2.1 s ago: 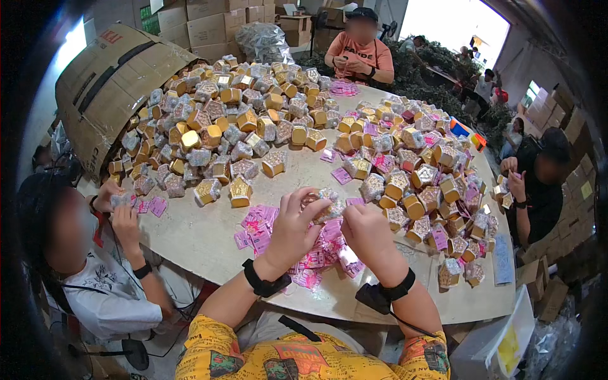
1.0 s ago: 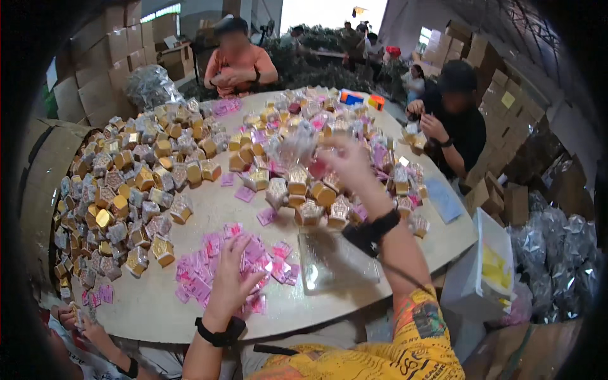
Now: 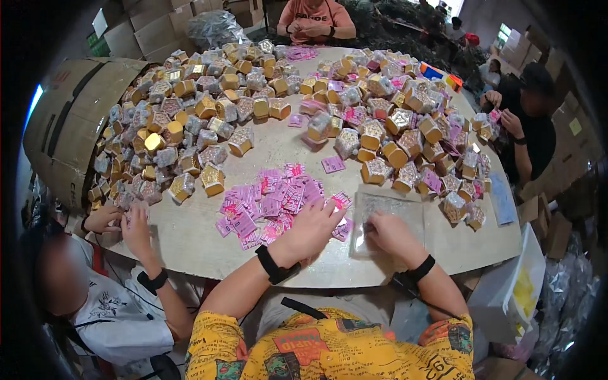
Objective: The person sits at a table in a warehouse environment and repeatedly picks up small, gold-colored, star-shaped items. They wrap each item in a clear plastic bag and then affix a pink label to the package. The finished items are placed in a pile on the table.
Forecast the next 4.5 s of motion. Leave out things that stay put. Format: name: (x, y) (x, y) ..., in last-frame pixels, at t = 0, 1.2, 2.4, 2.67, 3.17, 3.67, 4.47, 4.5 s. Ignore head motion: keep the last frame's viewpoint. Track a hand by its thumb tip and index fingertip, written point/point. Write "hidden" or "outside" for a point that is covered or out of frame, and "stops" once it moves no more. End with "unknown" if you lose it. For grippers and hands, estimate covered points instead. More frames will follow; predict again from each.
pink label tag: hidden (317, 184) (352, 202) (341, 198) (331, 199) (330, 226) (326, 235) (326, 235)
left hand: (328, 234)/(342, 211) (313, 187)/(320, 188) (346, 193)/(355, 199) (342, 197)/(345, 194) (331, 198)/(328, 187) (331, 203)/(327, 197) (315, 222)/(314, 213) (315, 221)/(313, 213)
right hand: (372, 232)/(371, 226) (389, 220)/(390, 220) (391, 204)/(388, 202) (383, 198)/(382, 197) (366, 198)/(364, 197) (352, 195)/(347, 192) (330, 212)/(329, 208) (328, 211)/(328, 207)

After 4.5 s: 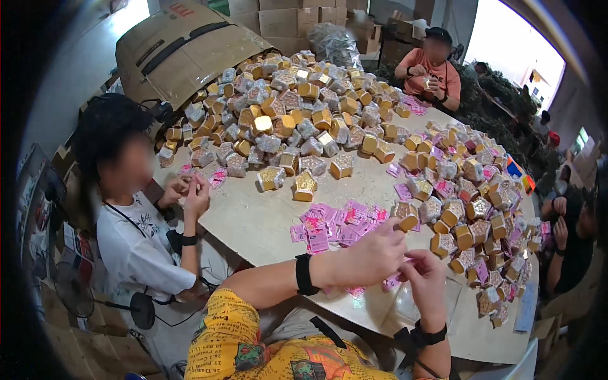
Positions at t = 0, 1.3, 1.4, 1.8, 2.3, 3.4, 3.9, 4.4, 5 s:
gold star-patterned ornament: (304, 186) (370, 209) (376, 221) (377, 229) stops
left hand: (390, 266)/(391, 259) (355, 226)/(363, 186) (357, 234)/(374, 195) (350, 235)/(375, 213) (355, 238)/(375, 215) (360, 244)/(373, 219) (363, 243)/(375, 221) stops
right hand: (402, 262)/(403, 259) (405, 239)/(408, 236) (405, 237)/(408, 234) (394, 242)/(402, 243) (392, 246)/(398, 248) stops

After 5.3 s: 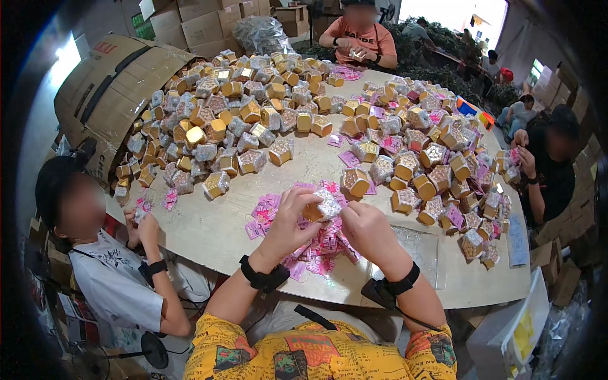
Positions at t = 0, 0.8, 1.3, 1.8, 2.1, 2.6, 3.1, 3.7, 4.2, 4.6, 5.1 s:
gold star-patterned ornament: (322, 206) (312, 229) (310, 232) (312, 229) (313, 230) (315, 229) (314, 228) (249, 234) hidden hidden hidden
left hand: (318, 224)/(320, 199) (300, 232)/(310, 214) (310, 249)/(310, 219) (314, 247)/(312, 219) (315, 247)/(312, 219) (315, 246)/(313, 219) (314, 247)/(313, 219) (253, 247)/(238, 216) (252, 287)/(242, 281) (292, 289)/(290, 271) (294, 276)/(294, 266)
right hand: (345, 222)/(349, 221) (326, 239)/(330, 238) (321, 247)/(325, 245) (327, 246)/(330, 242) (327, 244)/(330, 242) (328, 243)/(332, 241) (326, 246)/(326, 243) (353, 232)/(352, 229) (333, 247)/(331, 247) (306, 276)/(303, 275) (307, 275)/(305, 271)

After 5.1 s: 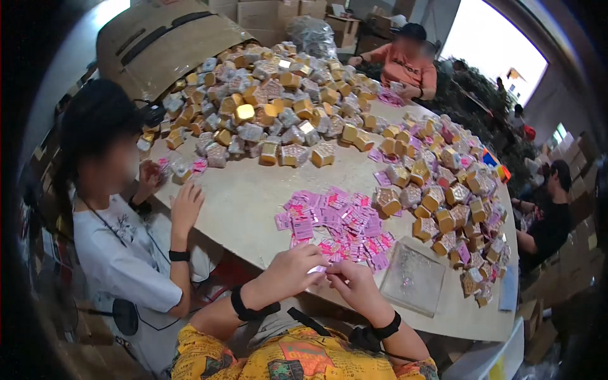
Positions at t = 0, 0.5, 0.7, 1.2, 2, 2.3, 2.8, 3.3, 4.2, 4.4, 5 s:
pink label tag: (318, 270) (331, 257) (341, 250) (361, 245) (394, 235) (396, 237) hidden hidden hidden hidden hidden
gold star-patterned ornament: (322, 155) (322, 155) (322, 155) (322, 155) (322, 155) (322, 155) (330, 153) (351, 148) (368, 184) stops
left hand: (321, 275)/(323, 265) (330, 257)/(331, 248) (337, 244)/(336, 240) (355, 242)/(359, 232) (377, 254)/(382, 244) (385, 252)/(386, 245) (349, 168)/(340, 159) (349, 159)/(349, 139) (351, 195)/(368, 172) stops
right hand: (331, 277)/(330, 273) (338, 263)/(338, 255) (348, 253)/(346, 242) (362, 243)/(360, 243) (387, 252)/(386, 257) (393, 255)/(392, 248) (402, 242)/(404, 234) (413, 222)/(415, 217) (379, 200)/(383, 201) stops

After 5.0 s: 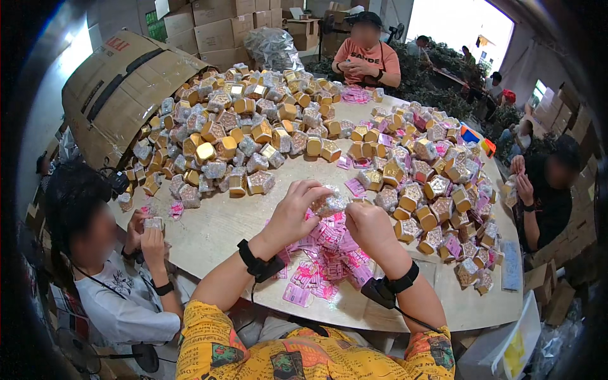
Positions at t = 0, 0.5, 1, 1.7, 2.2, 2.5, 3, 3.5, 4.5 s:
gold star-patterned ornament: (330, 202) (329, 201) (331, 201) (334, 197) (331, 201) (330, 205) (326, 199) (325, 220) (321, 216)
left hand: (316, 217)/(328, 191) (317, 216)/(329, 191) (316, 218)/(332, 194) (319, 217)/(332, 197) (319, 221)/(330, 199) (318, 222)/(327, 200) (315, 222)/(332, 206) (314, 235)/(325, 212) (312, 235)/(315, 209)
right hand: (348, 217)/(353, 218) (348, 217)/(352, 218) (348, 218)/(352, 218) (350, 213)/(349, 215) (348, 214)/(347, 215) (348, 216)/(346, 217) (347, 217)/(345, 217) (345, 226)/(344, 228) (342, 225)/(340, 224)

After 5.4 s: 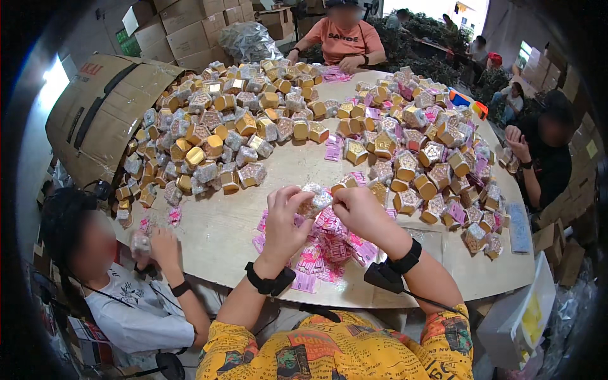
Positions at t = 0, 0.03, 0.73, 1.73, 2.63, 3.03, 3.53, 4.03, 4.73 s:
gold star-patterned ornament: (314, 200) (314, 200) (313, 200) (314, 199) (368, 174) hidden hidden hidden hidden
gold star-patterned ornament: (344, 183) (344, 183) (344, 183) (344, 183) (344, 183) (344, 183) (352, 186) (383, 146) hidden
left hand: (308, 221)/(310, 195) (308, 220)/(310, 195) (306, 220)/(308, 197) (305, 220)/(312, 197) (333, 229)/(327, 190) (324, 239)/(322, 215) (350, 197)/(345, 180) (369, 136)/(356, 129) (337, 212)/(346, 206)
right hand: (336, 206)/(337, 205) (336, 206)/(337, 205) (330, 206)/(333, 208) (330, 207)/(331, 210) (381, 164)/(383, 167) (404, 255)/(403, 243) (403, 245)/(404, 242) (414, 239)/(416, 238) (408, 234)/(409, 235)

